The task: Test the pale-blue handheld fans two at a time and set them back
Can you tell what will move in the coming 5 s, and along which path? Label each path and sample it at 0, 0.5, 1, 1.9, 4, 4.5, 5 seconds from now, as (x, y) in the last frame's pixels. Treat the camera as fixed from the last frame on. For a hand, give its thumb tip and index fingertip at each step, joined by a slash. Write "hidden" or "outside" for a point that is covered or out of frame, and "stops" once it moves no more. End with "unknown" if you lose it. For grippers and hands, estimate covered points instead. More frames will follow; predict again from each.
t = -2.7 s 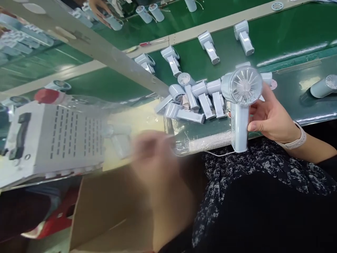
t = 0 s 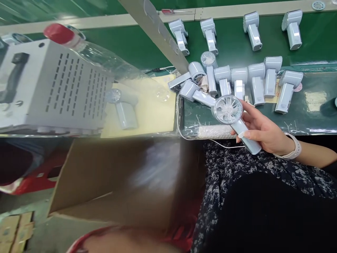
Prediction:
pale-blue handheld fan: (235, 122) (244, 118) (259, 111) (229, 125) hidden hidden hidden
pale-blue handheld fan: (252, 30) (252, 30) (252, 30) (252, 30) (252, 30) (252, 30) (267, 7)
pale-blue handheld fan: (293, 28) (293, 28) (293, 28) (293, 28) (293, 28) outside outside
right hand: (238, 134)/(231, 99) (247, 125)/(241, 96) (263, 123)/(255, 91) (235, 131)/(230, 118) (260, 55)/(273, 54) (263, 49)/(278, 42) (263, 50)/(268, 50)

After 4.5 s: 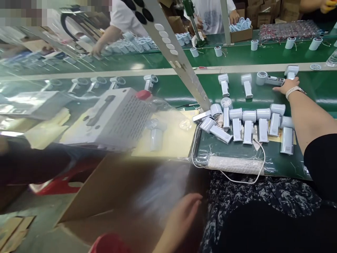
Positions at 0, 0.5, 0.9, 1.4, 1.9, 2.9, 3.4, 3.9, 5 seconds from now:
pale-blue handheld fan: (268, 79) (268, 82) (260, 126) (223, 146) (216, 148) (207, 157) (206, 158) (230, 168) (227, 153)
pale-blue handheld fan: (291, 72) (282, 80) hidden (233, 136) (230, 130) (222, 133) (222, 134) (257, 135) (261, 139)
white charging cable: (250, 183) (250, 183) (250, 183) (249, 180) (249, 184) (243, 188) (249, 187) (257, 181) (257, 181)
left hand: (196, 198)/(200, 199) (243, 169)/(248, 170) (255, 139)/(265, 132) (227, 153)/(228, 145) (194, 150)/(225, 143) (181, 168)/(222, 158) (181, 170)/(224, 157) (227, 156)/(224, 137) (237, 174)/(236, 150)
right hand: (273, 88)/(286, 83) (273, 90)/(277, 90) (274, 121)/(275, 114) (254, 137)/(251, 137) (243, 175)/(244, 178) (245, 165)/(249, 175) (250, 166)/(250, 177) (257, 177)/(247, 151) (262, 165)/(257, 148)

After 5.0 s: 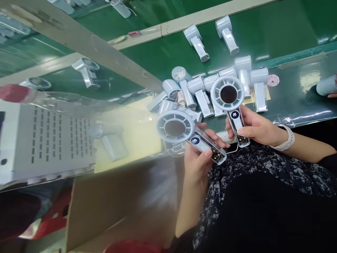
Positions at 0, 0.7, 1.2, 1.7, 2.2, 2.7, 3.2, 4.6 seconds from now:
pale-blue handheld fan: (189, 135) (197, 131) (198, 132) (195, 128) (208, 128) (211, 126) (203, 129) (219, 120)
pale-blue handheld fan: (232, 107) (232, 111) (231, 117) (230, 116) (241, 114) (239, 113) (241, 114) (243, 106)
left hand: (211, 151)/(205, 127) (210, 138)/(206, 127) (213, 137)/(208, 129) (193, 132)/(202, 132) (209, 145)/(206, 130) (216, 147)/(209, 129) (204, 137)/(215, 126) (216, 132)/(210, 123)
right hand: (235, 134)/(230, 118) (232, 123)/(231, 121) (231, 129)/(227, 123) (239, 134)/(228, 124) (246, 107)/(240, 124) (244, 109)/(237, 115) (241, 107)/(234, 110) (243, 101)/(236, 97)

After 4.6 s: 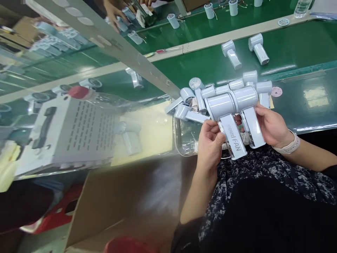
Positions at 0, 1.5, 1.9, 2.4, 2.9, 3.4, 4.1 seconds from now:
pale-blue handheld fan: (226, 123) (200, 144) (252, 127) (310, 95) hidden hidden hidden
pale-blue handheld fan: (249, 112) (269, 124) (260, 109) (327, 91) hidden hidden hidden
pale-blue handheld fan: (231, 54) (231, 54) (231, 54) (231, 54) (231, 54) (233, 50) (193, 130)
pale-blue handheld fan: (259, 48) (259, 48) (259, 48) (259, 48) (262, 38) (244, 52) (204, 116)
white charging cable: (226, 157) (226, 157) (226, 157) (226, 157) (226, 157) (226, 157) (237, 155)
left hand: (224, 133)/(218, 126) (194, 141)/(178, 121) (266, 142)/(249, 115) (218, 121)/(218, 119) (222, 123)/(225, 122) (224, 121)/(226, 120) (180, 137)/(198, 121)
right hand: (249, 108)/(242, 105) (267, 140)/(252, 95) (257, 146)/(257, 96) (312, 99)/(322, 86) (251, 59)/(246, 55) (234, 64)/(235, 61) (236, 113)/(234, 115)

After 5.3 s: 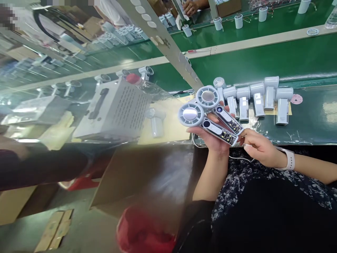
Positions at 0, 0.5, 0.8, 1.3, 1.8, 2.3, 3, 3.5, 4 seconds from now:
pale-blue handheld fan: (203, 122) (203, 129) (210, 133) (221, 126) (221, 118) (225, 117) (225, 122) (227, 119) (225, 122)
pale-blue handheld fan: (217, 108) (217, 112) (222, 113) (227, 105) (254, 112) (256, 111) (257, 118) (257, 116) (257, 115)
white charging cable: (240, 158) (242, 155) (244, 158) (251, 151) stops
left hand: (185, 128)/(219, 126) (178, 136)/(219, 131) (190, 144)/(225, 133) (231, 135)/(226, 118) (240, 134)/(231, 118) (240, 134)/(236, 118) (237, 131)/(234, 121) (237, 127)/(236, 119) (239, 134)/(235, 120)
right hand: (244, 144)/(250, 152) (240, 139)/(246, 149) (245, 136)/(250, 147) (251, 121)/(246, 110) (257, 129)/(248, 110) (256, 128)/(250, 112) (257, 127)/(252, 120) (256, 124)/(252, 116) (255, 123)/(252, 117)

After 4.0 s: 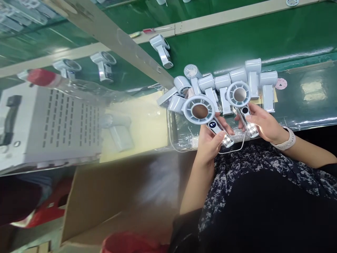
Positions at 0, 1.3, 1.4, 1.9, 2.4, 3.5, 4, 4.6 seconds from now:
pale-blue handheld fan: (207, 119) (214, 115) (215, 118) (224, 120) (219, 124) (223, 118) stops
pale-blue handheld fan: (242, 105) (248, 108) (247, 111) (250, 113) (248, 114) (249, 104) (246, 106) (248, 108)
left hand: (225, 131)/(219, 116) (234, 130)/(218, 120) (228, 128)/(218, 120) (220, 133)/(216, 121) (232, 136)/(227, 122) (223, 129)/(218, 113) (219, 123)/(222, 115) (220, 124)/(223, 117)
right hand: (242, 116)/(237, 109) (255, 104)/(242, 116) (253, 109)/(242, 117) (255, 111)/(245, 115) (250, 108)/(240, 112) (254, 99)/(247, 89) (253, 104)/(249, 89) (254, 106)/(252, 89)

